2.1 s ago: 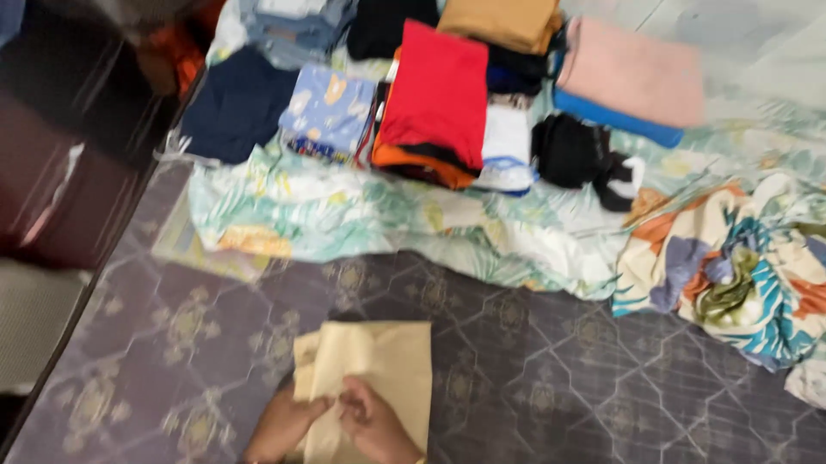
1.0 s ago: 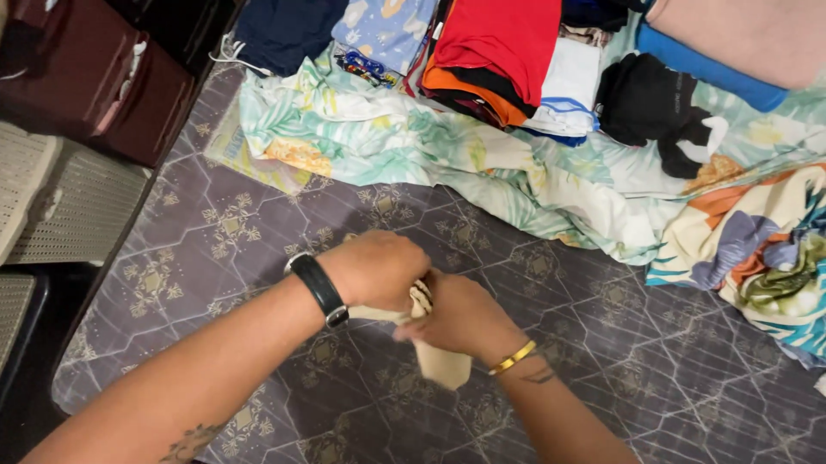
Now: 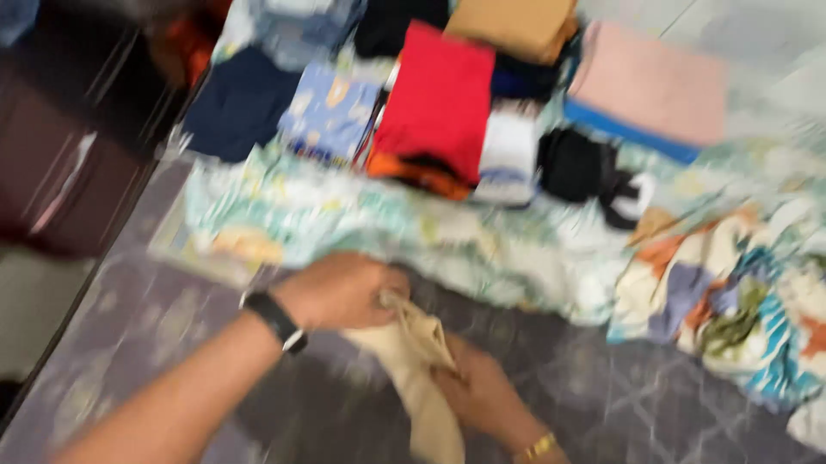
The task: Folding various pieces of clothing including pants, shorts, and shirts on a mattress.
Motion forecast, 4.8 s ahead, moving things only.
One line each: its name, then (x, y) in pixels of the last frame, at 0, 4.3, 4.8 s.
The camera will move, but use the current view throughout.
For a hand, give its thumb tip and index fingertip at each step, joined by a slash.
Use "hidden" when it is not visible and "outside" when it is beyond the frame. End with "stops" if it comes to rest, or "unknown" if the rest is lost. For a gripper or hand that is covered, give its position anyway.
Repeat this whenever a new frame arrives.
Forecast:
right hand: (436, 367)/(431, 335) outside outside

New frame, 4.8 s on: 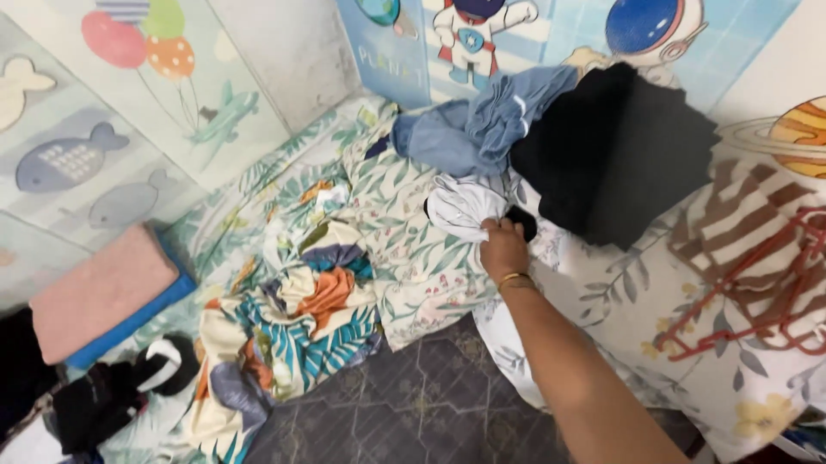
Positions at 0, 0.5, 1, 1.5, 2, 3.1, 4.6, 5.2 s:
black shorts: (520, 222) outside outside outside outside outside hidden hidden
small white tank top: (465, 209) outside outside outside outside outside stops
right hand: (483, 247)/(481, 229) outside outside outside outside outside unknown

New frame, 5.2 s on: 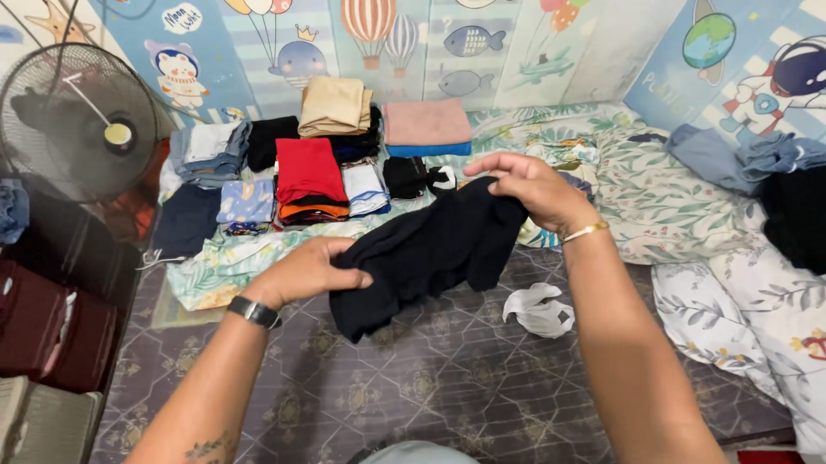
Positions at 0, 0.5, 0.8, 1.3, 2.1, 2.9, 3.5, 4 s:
black shorts: (426, 255) (421, 289) (418, 305) (396, 272) (369, 303) (389, 280) (382, 281) (368, 324)
left hand: (364, 282)/(364, 271) (403, 274)/(417, 234) (370, 264)/(372, 264) (335, 272)/(330, 266) (326, 305)/(311, 301) (312, 277)/(291, 269) (310, 285)/(283, 287) (314, 320)/(303, 306)
right hand: (495, 192)/(471, 178) (417, 252)/(397, 244) (466, 274)/(459, 265) (454, 272)/(449, 263) (430, 264)/(424, 257) (463, 225)/(463, 212) (468, 226)/(460, 229) (450, 303)/(457, 298)

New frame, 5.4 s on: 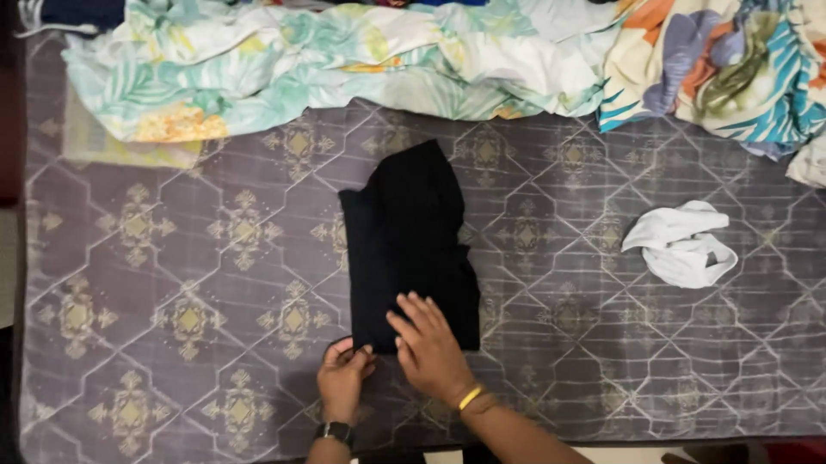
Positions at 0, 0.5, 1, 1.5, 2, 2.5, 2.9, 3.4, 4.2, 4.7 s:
black shorts: (409, 251) (424, 256) (416, 231) (417, 241) (422, 244) (419, 225) (418, 220) (420, 216) (423, 245) (428, 248)
left hand: (363, 345)/(356, 339) (370, 209)/(350, 177) (342, 195)/(326, 181) (392, 334)/(390, 305) (376, 342)/(379, 330) (364, 262)/(362, 253) (370, 267)/(364, 255) (358, 196)/(349, 175) (358, 252)/(360, 242) (368, 277)/(365, 252)
right hand: (402, 334)/(392, 308) (441, 171)/(454, 132) (462, 161)/(464, 154) (479, 277)/(471, 264) (475, 334)/(472, 323) (465, 235)/(464, 227) (466, 232)/(465, 219) (445, 158)/(440, 126) (480, 254)/(472, 240) (493, 272)/(480, 250)

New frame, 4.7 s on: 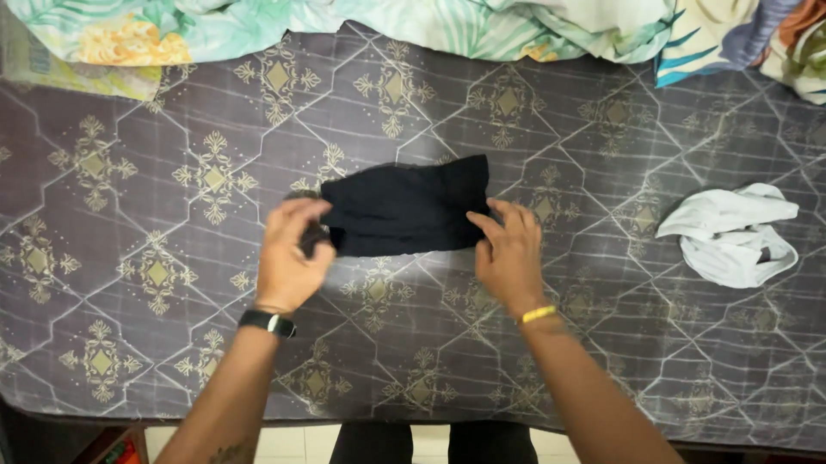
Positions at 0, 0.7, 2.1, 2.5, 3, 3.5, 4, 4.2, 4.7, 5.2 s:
black shorts: (407, 209) (412, 211) (464, 175) (463, 171) outside outside outside outside stops
small white tank top: (731, 235) (731, 235) (731, 235) (731, 235) (731, 235) (731, 235) (731, 235) (731, 235) (604, 214) (490, 231)
left hand: (333, 241)/(330, 211) (359, 218)/(341, 207) (432, 178)/(420, 181) (438, 135)/(429, 137) (412, 66)/(386, 37) (414, 68)/(386, 47) (411, 70)/(385, 43) (396, 71)/(367, 55) (495, 164)/(487, 146) (534, 225)/(539, 217)
right hand: (484, 241)/(470, 214) (394, 211)/(400, 181) (486, 162)/(513, 120) (474, 154)/(480, 149) outside outside outside (690, 7)/outside (629, 232)/(651, 219) (552, 267)/(523, 238)

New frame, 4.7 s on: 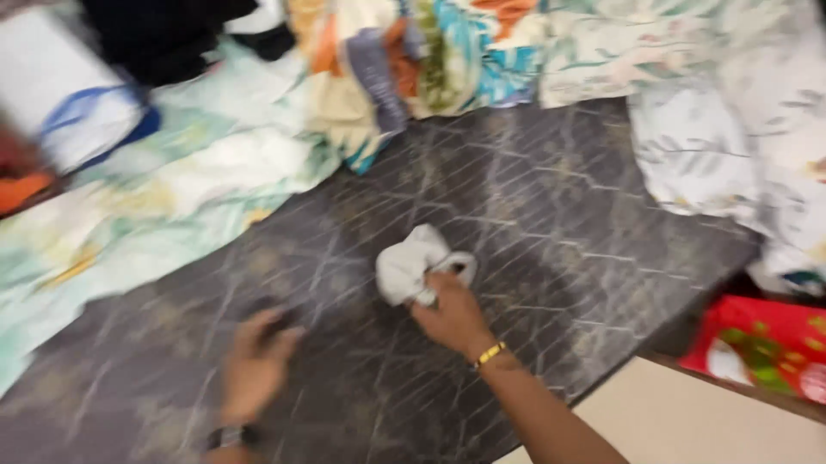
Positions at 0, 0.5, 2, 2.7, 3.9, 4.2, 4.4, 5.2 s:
small white tank top: (421, 267) (327, 378) outside (229, 420) outside outside outside (281, 392)
left hand: (287, 329)/(275, 314) (295, 416)/(307, 391) unknown
right hand: (414, 303)/(423, 279) (330, 438)/(313, 412) (174, 379)/(144, 348) outside outside outside outside (311, 286)/(296, 286)

